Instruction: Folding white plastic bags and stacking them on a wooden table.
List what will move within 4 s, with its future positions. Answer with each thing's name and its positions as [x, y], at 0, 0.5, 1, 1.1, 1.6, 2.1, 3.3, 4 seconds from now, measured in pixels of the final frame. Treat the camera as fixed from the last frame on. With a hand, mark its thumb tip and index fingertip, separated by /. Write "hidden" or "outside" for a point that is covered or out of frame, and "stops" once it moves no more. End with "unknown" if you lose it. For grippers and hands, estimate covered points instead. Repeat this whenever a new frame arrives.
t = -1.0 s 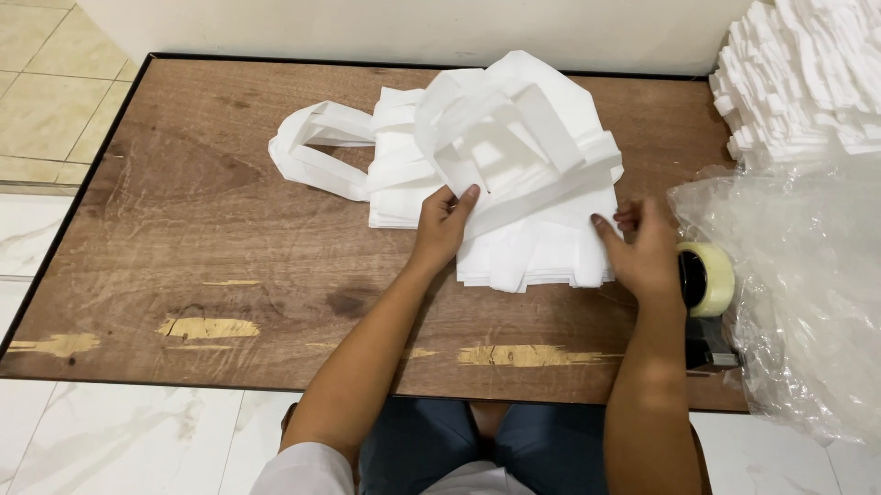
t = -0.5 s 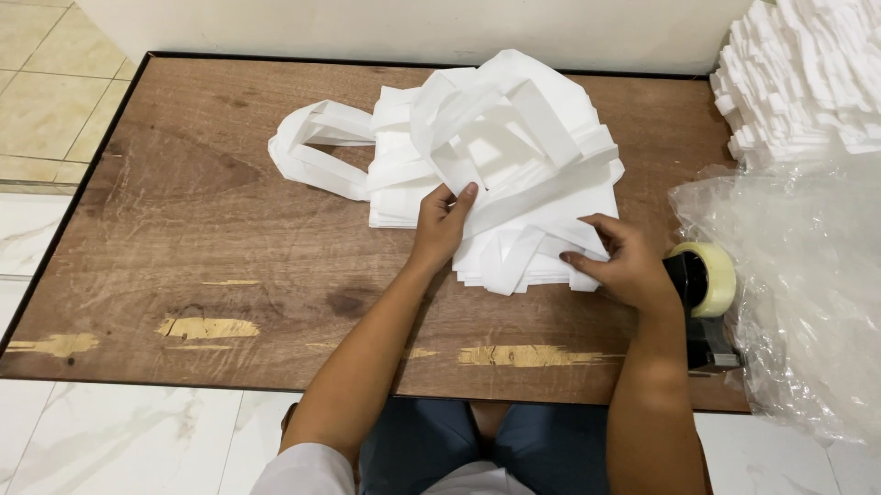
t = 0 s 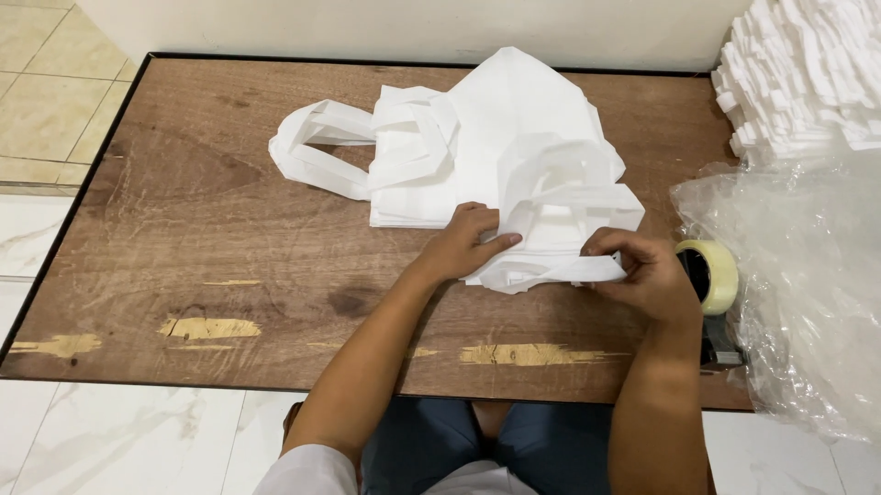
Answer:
bunch of white bags with handles: [541, 179] [538, 179] [539, 175] [538, 167] [528, 148] [522, 145] [545, 183] [543, 181]
left hand: [511, 240]/[512, 238] [512, 252]/[515, 253] [512, 244]/[514, 238] [507, 226]/[512, 228] [467, 178]/[473, 183] [465, 179]/[471, 180] [521, 263]/[521, 262] [519, 253]/[512, 253]
right hand: [587, 283]/[595, 254] [616, 205]/[647, 209] [595, 217]/[632, 193] [620, 213]/[657, 184] [567, 246]/[605, 204] [570, 296]/[553, 261] [597, 225]/[602, 196] [645, 189]/[665, 170]

